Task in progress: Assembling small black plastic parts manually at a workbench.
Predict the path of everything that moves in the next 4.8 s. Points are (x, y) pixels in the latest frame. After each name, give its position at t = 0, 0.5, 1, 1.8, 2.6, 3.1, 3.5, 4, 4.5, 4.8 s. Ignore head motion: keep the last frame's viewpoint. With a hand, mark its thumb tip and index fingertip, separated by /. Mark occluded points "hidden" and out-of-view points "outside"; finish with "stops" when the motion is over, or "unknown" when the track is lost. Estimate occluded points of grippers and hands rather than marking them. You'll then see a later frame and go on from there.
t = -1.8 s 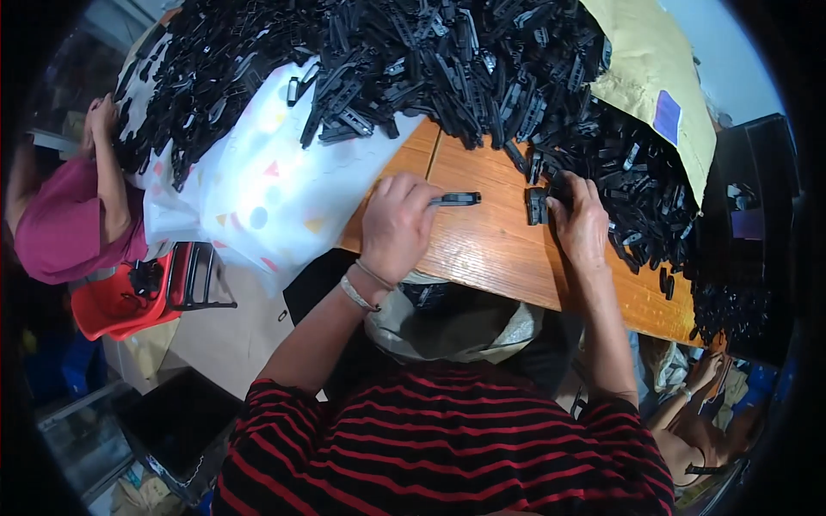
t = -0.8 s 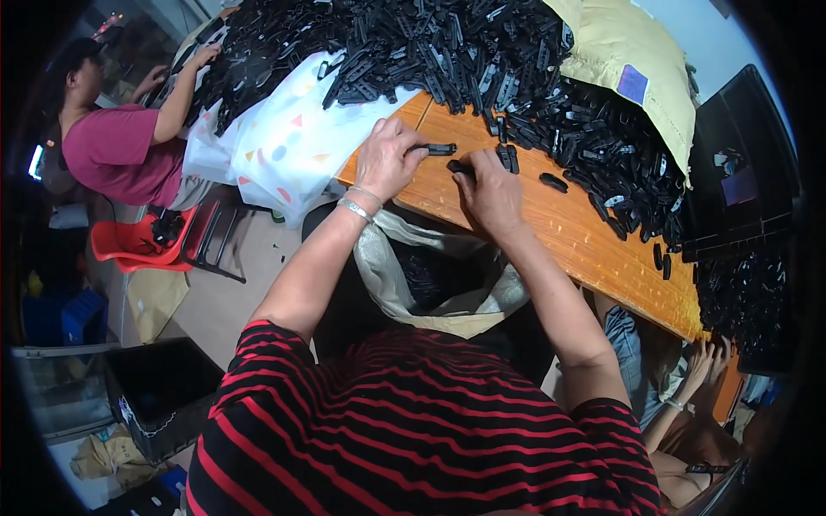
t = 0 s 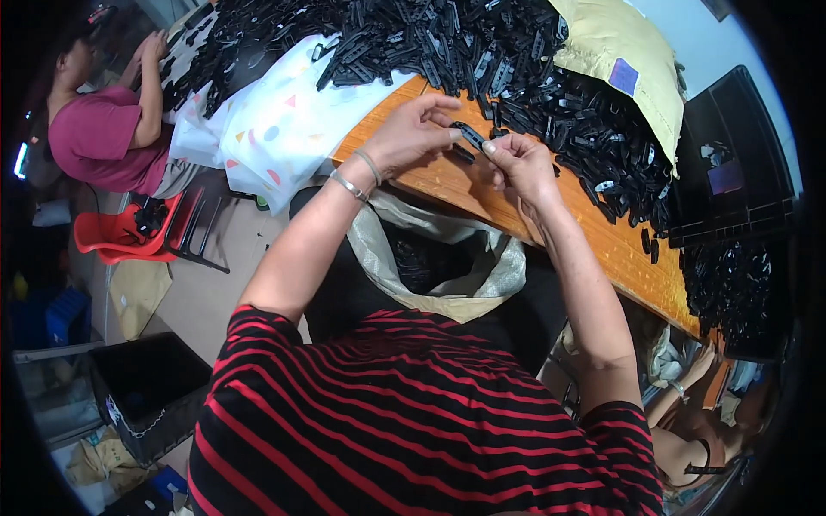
black plastic clip lever with metal insert: (471, 135) (463, 151) (460, 150) hidden hidden hidden hidden hidden hidden hidden
black plastic clip lever with metal insert: hidden hidden hidden hidden (445, 102) (440, 127) (453, 155) (468, 163) (466, 166) hidden
black plastic clip base: hidden hidden hidden (501, 133) (505, 148) (465, 154) (461, 185) (465, 170) (465, 172) hidden
black plastic clip lever with metal insert: hidden hidden hidden hidden (473, 157) (463, 138) (471, 136) stops
left hand: (459, 117)/(458, 113) (455, 140)/(444, 138) (449, 139)/(437, 139) (388, 103)/(381, 71) (454, 132)/(458, 124) (447, 141)/(437, 131) (464, 156)/(457, 152) (461, 153)/(453, 153) (463, 158)/(449, 154) (455, 183)/(448, 177)
right hand: (485, 143)/(486, 150) (468, 150)/(481, 162) (463, 153)/(481, 167) (498, 144)/(500, 133) (506, 156)/(512, 151) (465, 162)/(471, 157) (471, 168)/(472, 156) (476, 157)/(484, 165) (474, 162)/(489, 170) (509, 184)/(522, 189)

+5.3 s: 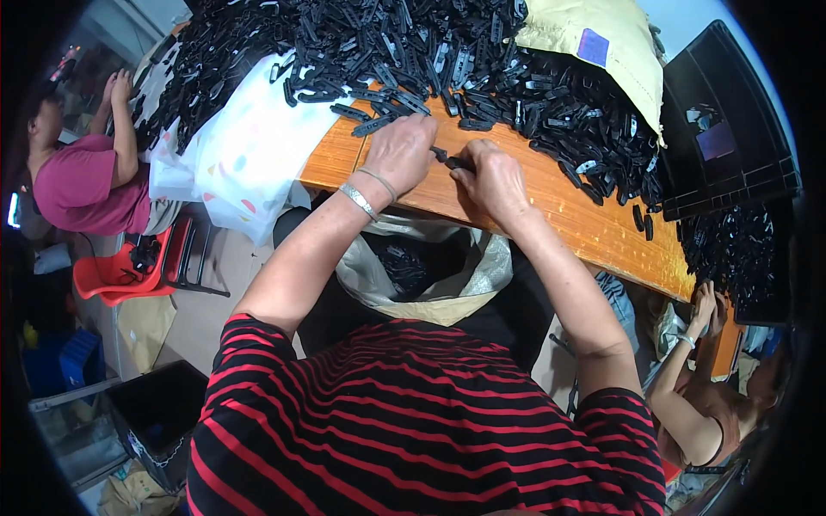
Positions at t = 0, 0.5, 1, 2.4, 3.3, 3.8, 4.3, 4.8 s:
black plastic clip lever with metal insert: (436, 152) (462, 140) (461, 165) hidden hidden hidden hidden hidden
black plastic clip lever with metal insert: (373, 125) (373, 125) (373, 125) (398, 138) (443, 172) (448, 174) (443, 174) hidden
black plastic clip base: (476, 125) (476, 125) (476, 125) (438, 166) (439, 179) (446, 181) (444, 180) hidden
left hand: (431, 150)/(425, 140) (462, 124)/(448, 116) (451, 155)/(439, 154) (419, 140)/(402, 133) (435, 156)/(424, 155) (441, 156)/(428, 154) (436, 163)/(422, 161) (386, 119)/(390, 110)
right hand: (456, 173)/(466, 161) (469, 143)/(469, 141) (463, 158)/(479, 171) (449, 157)/(453, 148) (453, 167)/(461, 175) (459, 171)/(464, 178) (460, 171)/(468, 177) (481, 124)/(488, 114)

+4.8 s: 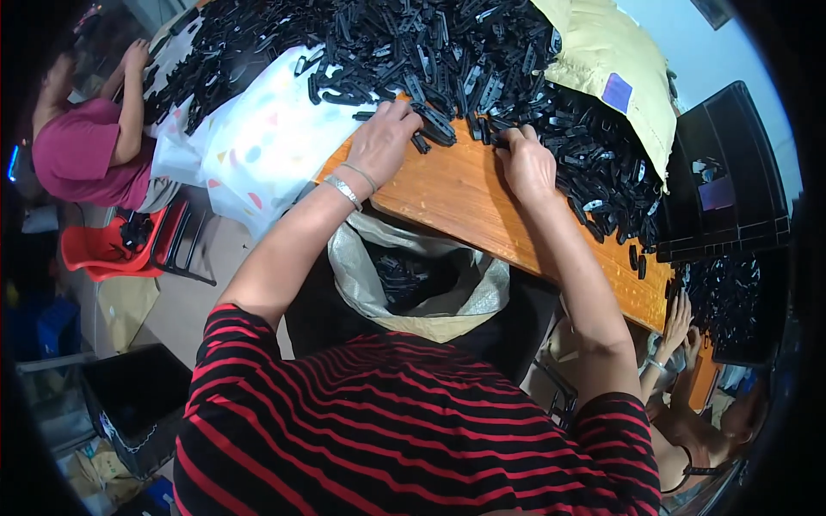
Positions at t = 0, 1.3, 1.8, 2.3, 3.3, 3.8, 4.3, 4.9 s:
black plastic clip lever with metal insert: (418, 139) (467, 175) (461, 186) (492, 172) (463, 175) (462, 177) (460, 175) (478, 165)
black plastic clip base: (502, 139) (465, 188) (459, 195) (464, 201) (462, 183) (460, 186) (457, 203) (463, 178)
left hand: (409, 132)/(414, 123) (462, 173)/(460, 163) (450, 177)/(441, 174) (463, 206)/(456, 191) (452, 171)/(443, 167) (450, 172)/(442, 170) (452, 178)/(438, 173) (453, 176)/(455, 173)
right hand: (499, 149)/(507, 140) (482, 176)/(482, 184) (471, 180)/(478, 187) (507, 175)/(508, 184) (473, 171)/(480, 181) (473, 174)/(479, 184) (474, 175)/(480, 184) (495, 168)/(496, 179)

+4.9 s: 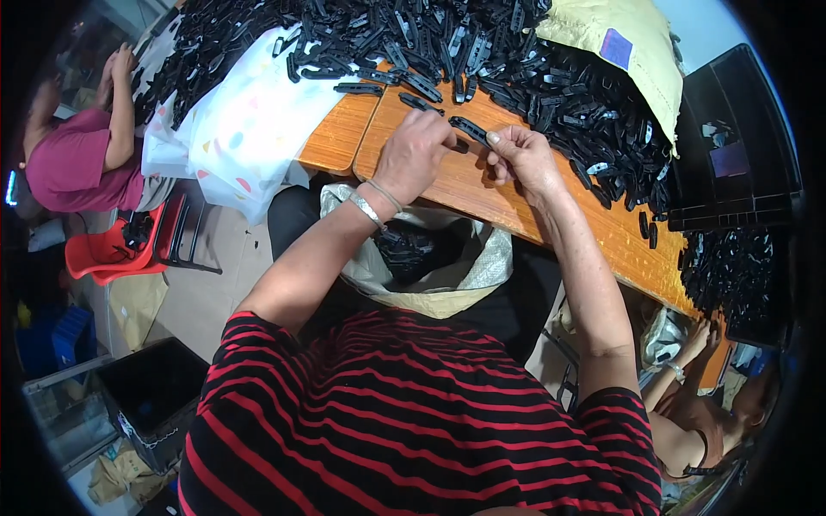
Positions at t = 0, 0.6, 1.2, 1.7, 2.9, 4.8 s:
black plastic clip lever with metal insert: (471, 130) (455, 140) (453, 165) hidden hidden hidden
black plastic clip base: (456, 144) (453, 149) (451, 170) hidden hidden hidden
black plastic clip lever with metal insert: (419, 103) (419, 103) (419, 103) (428, 109) (425, 117) (456, 141)
black plastic clip base: hidden hidden hidden (530, 118) (450, 152) (451, 155)
left hand: (444, 144)/(446, 140) (446, 126)/(438, 124) (436, 152)/(427, 148) (421, 112)/(425, 101) (429, 118)/(430, 111) (441, 143)/(441, 128)
right hand: (490, 133)/(491, 145) (467, 137)/(474, 149) (461, 161)/(475, 177) (524, 124)/(540, 113) (467, 138)/(472, 136) (474, 140)/(480, 151)

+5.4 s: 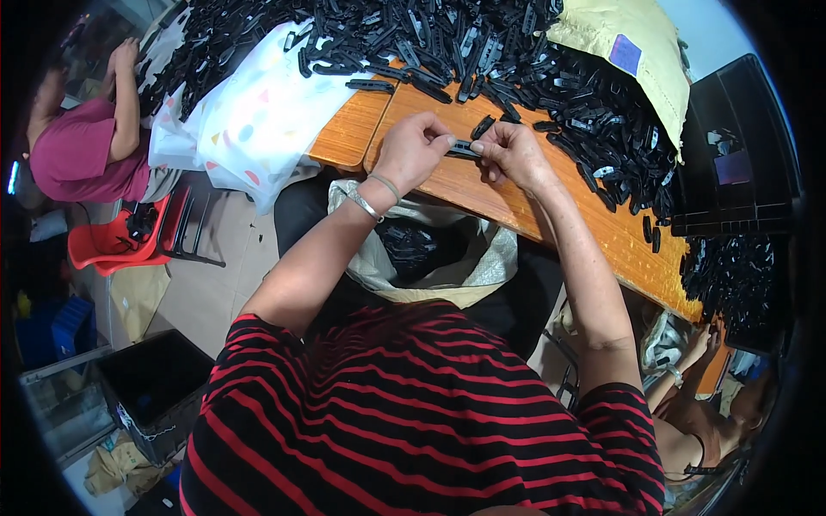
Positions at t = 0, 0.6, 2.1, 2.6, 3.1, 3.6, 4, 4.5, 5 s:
black plastic clip base: (481, 126) (481, 126) (474, 139) (467, 143) (462, 181) hidden hidden hidden hidden
black plastic clip lever with metal insert: (370, 85) (370, 85) (480, 130) (473, 134) (466, 175) hidden hidden hidden hidden
black plastic clip lever with metal insert: hidden hidden hidden (430, 92) (430, 92) (434, 99) (435, 112) (455, 120) (468, 135)
black plastic clip base: hidden hidden hidden hidden (514, 127) (514, 123) (487, 141) (460, 139) (466, 144)
left hand: (452, 140)/(444, 138) (456, 135)/(444, 133) (475, 116)/(468, 111) (462, 125)/(454, 123) (454, 166)/(443, 159) (427, 97)/(430, 89) (431, 113)/(426, 102) (446, 124)/(441, 117) (462, 127)/(451, 126)
right hand: (472, 143)/(482, 150) (477, 141)/(492, 151) (491, 128)/(493, 134) (480, 133)/(488, 141) (475, 178)/(494, 182) (509, 132)/(522, 118) (494, 133)/(502, 124) (472, 136)/(480, 121) (478, 131)/(484, 141)

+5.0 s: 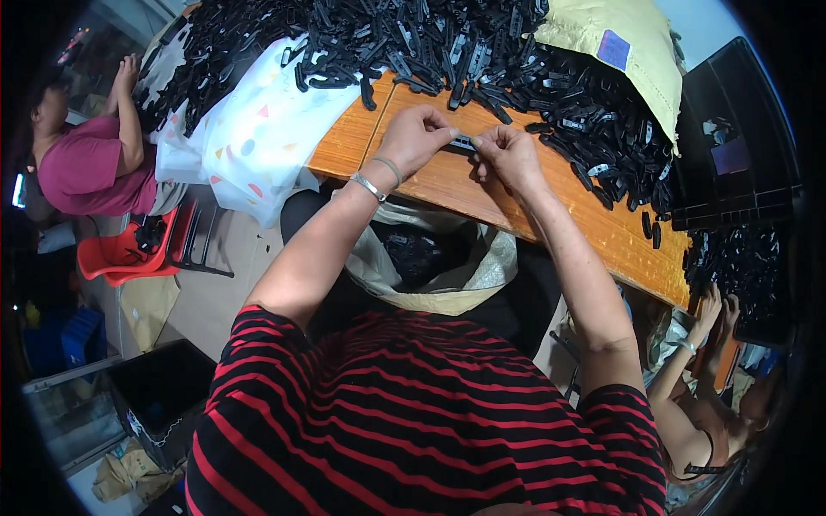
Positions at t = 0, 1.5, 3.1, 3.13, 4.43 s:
black plastic clip lever with metal insert: hidden (420, 94) (464, 146) (465, 145) hidden
left hand: (455, 133)/(445, 132) (416, 96)/(416, 84) (452, 137)/(440, 135) (452, 138)/(439, 135) (440, 111)/(427, 94)
right hand: (472, 136)/(478, 145) (462, 148)/(468, 146) (473, 140)/(486, 150) (473, 140)/(486, 150) (468, 136)/(471, 129)

